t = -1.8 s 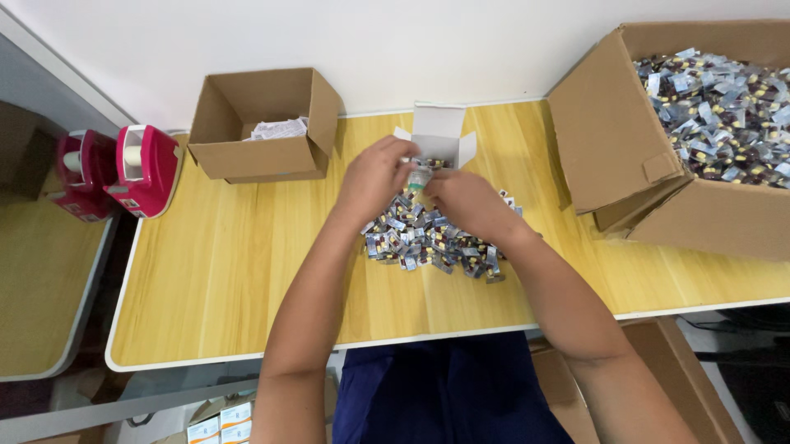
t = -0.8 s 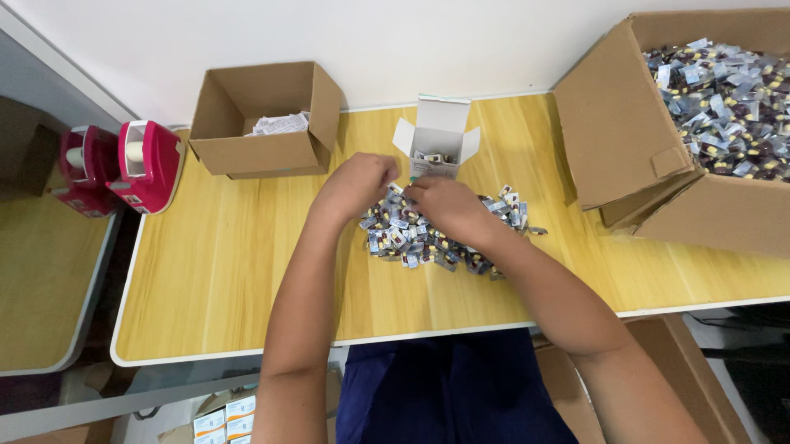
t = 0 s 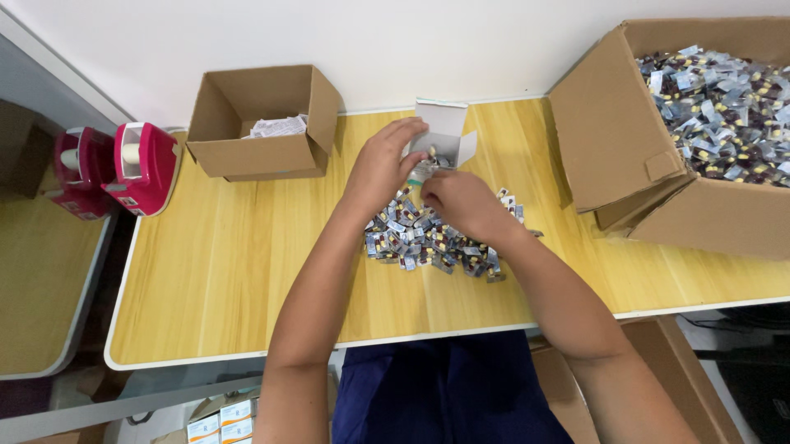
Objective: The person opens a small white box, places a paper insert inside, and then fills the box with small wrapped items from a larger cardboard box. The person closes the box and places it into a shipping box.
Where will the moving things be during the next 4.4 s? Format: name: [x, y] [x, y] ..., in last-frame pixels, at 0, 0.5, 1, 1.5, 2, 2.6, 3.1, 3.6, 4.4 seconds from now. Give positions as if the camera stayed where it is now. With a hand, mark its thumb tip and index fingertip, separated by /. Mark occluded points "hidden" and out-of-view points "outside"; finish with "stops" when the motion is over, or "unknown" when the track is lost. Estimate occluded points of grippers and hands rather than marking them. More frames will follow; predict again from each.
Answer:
left hand: [423, 152]/[423, 135] [388, 203]/[392, 198] [412, 171]/[412, 161] [393, 200]/[404, 192] [392, 200]/[397, 198] [404, 156]/[401, 153] [390, 196]/[395, 187] [418, 170]/[421, 153] [405, 192]/[405, 189]
right hand: [428, 197]/[427, 196] [423, 198]/[420, 195] [418, 221]/[414, 213] [419, 214]/[418, 208] [419, 209]/[417, 204] [437, 155]/[443, 145] [433, 208]/[429, 208] [427, 215]/[421, 208] [416, 220]/[411, 212]

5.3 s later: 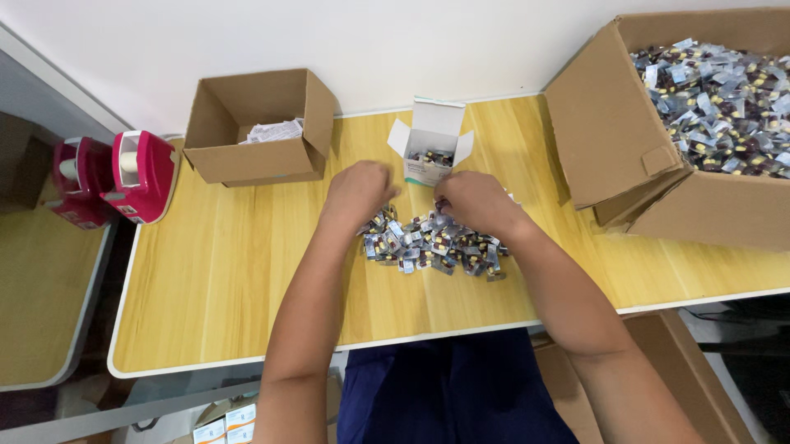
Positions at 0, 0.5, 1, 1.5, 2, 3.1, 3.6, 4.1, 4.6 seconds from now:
left hand: [394, 187]/[385, 181] [416, 190]/[408, 186] [394, 197]/[393, 189] [397, 200]/[392, 193] [377, 183]/[371, 179] [408, 149]/[407, 119] [405, 158]/[406, 147] [411, 169]/[409, 164] [440, 238]/[434, 208]
right hand: [444, 205]/[440, 200] [444, 162]/[444, 149] [415, 213]/[415, 211] [417, 215]/[418, 212] [438, 151]/[442, 131] [414, 236]/[410, 226] [408, 259]/[400, 243] [457, 197]/[453, 184] [523, 179]/[519, 161]

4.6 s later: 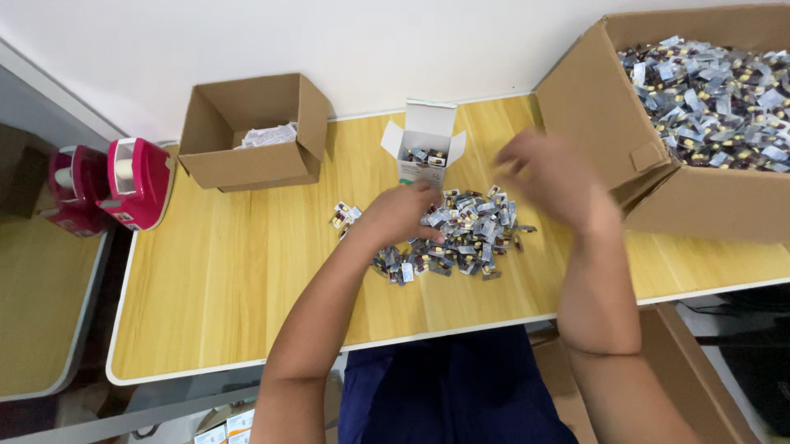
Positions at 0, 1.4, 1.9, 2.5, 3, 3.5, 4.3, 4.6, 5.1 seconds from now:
left hand: [438, 238]/[432, 208] [399, 152]/[399, 133] [403, 230]/[404, 221] [401, 154]/[398, 136] [410, 233]/[417, 219] [397, 158]/[397, 132] [389, 204]/[387, 202] [385, 218]/[387, 208] [392, 221]/[391, 209]
right hand: [519, 177]/[515, 160] [439, 224]/[439, 219] [445, 176]/[444, 166] [433, 229]/[426, 220] [433, 174]/[435, 166] [428, 219]/[423, 214] [428, 220]/[430, 219] [428, 180]/[423, 171] [434, 179]/[429, 171]

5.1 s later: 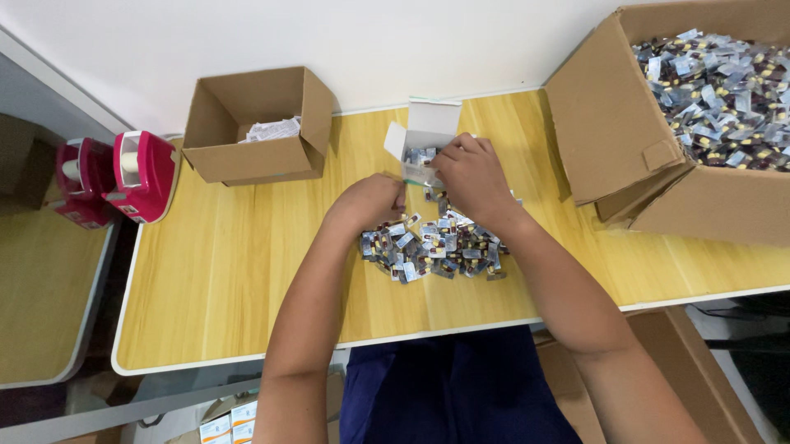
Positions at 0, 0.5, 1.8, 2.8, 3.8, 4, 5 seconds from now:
left hand: [396, 217]/[395, 204] [404, 214]/[404, 207] [418, 169]/[415, 146] [408, 204]/[408, 202] [405, 226]/[403, 215] [409, 177]/[411, 157] [408, 212]/[409, 205]
right hand: [439, 176]/[434, 167] [432, 196]/[430, 190] [438, 164]/[439, 157] [441, 214]/[435, 209] [430, 237]/[430, 230] [427, 227]/[427, 220] [440, 235]/[439, 225]

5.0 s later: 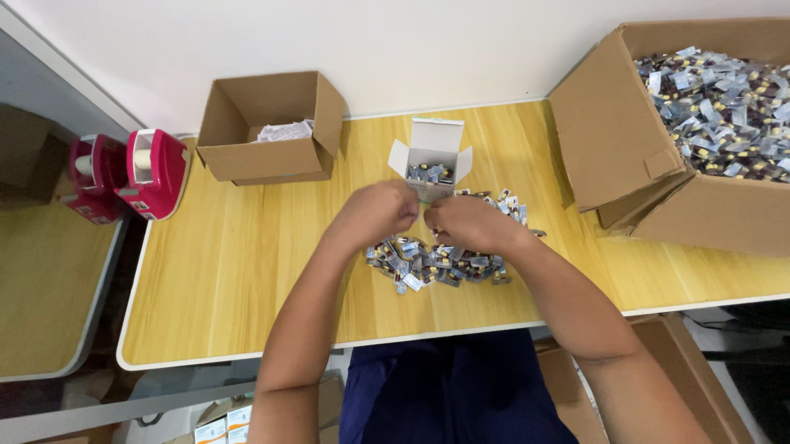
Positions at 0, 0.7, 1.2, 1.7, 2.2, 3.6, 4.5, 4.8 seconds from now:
left hand: [411, 215]/[412, 209] [392, 205]/[387, 201] [408, 170]/[405, 151] [373, 220]/[374, 210] [413, 182]/[407, 173] [423, 166]/[420, 162] [435, 180]/[435, 167] [417, 192]/[417, 183]
right hand: [442, 239]/[441, 229] [443, 218]/[440, 215] [438, 186]/[433, 179] [412, 245]/[405, 235] [439, 186]/[437, 182] [446, 175]/[449, 168] [466, 206]/[469, 205] [458, 179]/[461, 171]

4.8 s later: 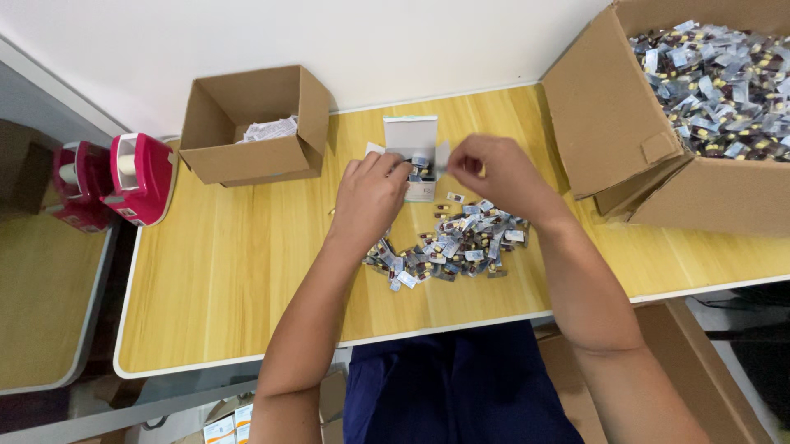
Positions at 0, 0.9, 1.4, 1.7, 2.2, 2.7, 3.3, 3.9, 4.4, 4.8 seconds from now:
left hand: [409, 189]/[408, 180] [383, 184]/[379, 182] [358, 213]/[361, 209] [351, 201]/[354, 200] [359, 200]/[359, 199] [359, 222]/[361, 218] [384, 178]/[380, 162] [371, 216]/[372, 215] [358, 212]/[353, 209] [386, 165]/[382, 164]
right hand: [450, 174]/[453, 166] [427, 181]/[427, 168] [452, 207]/[448, 198] [429, 198]/[431, 183] [450, 201]/[452, 197] [436, 220]/[434, 219] [427, 185]/[425, 179] [421, 177]/[418, 161] [440, 219]/[440, 216] [436, 229]/[438, 227]

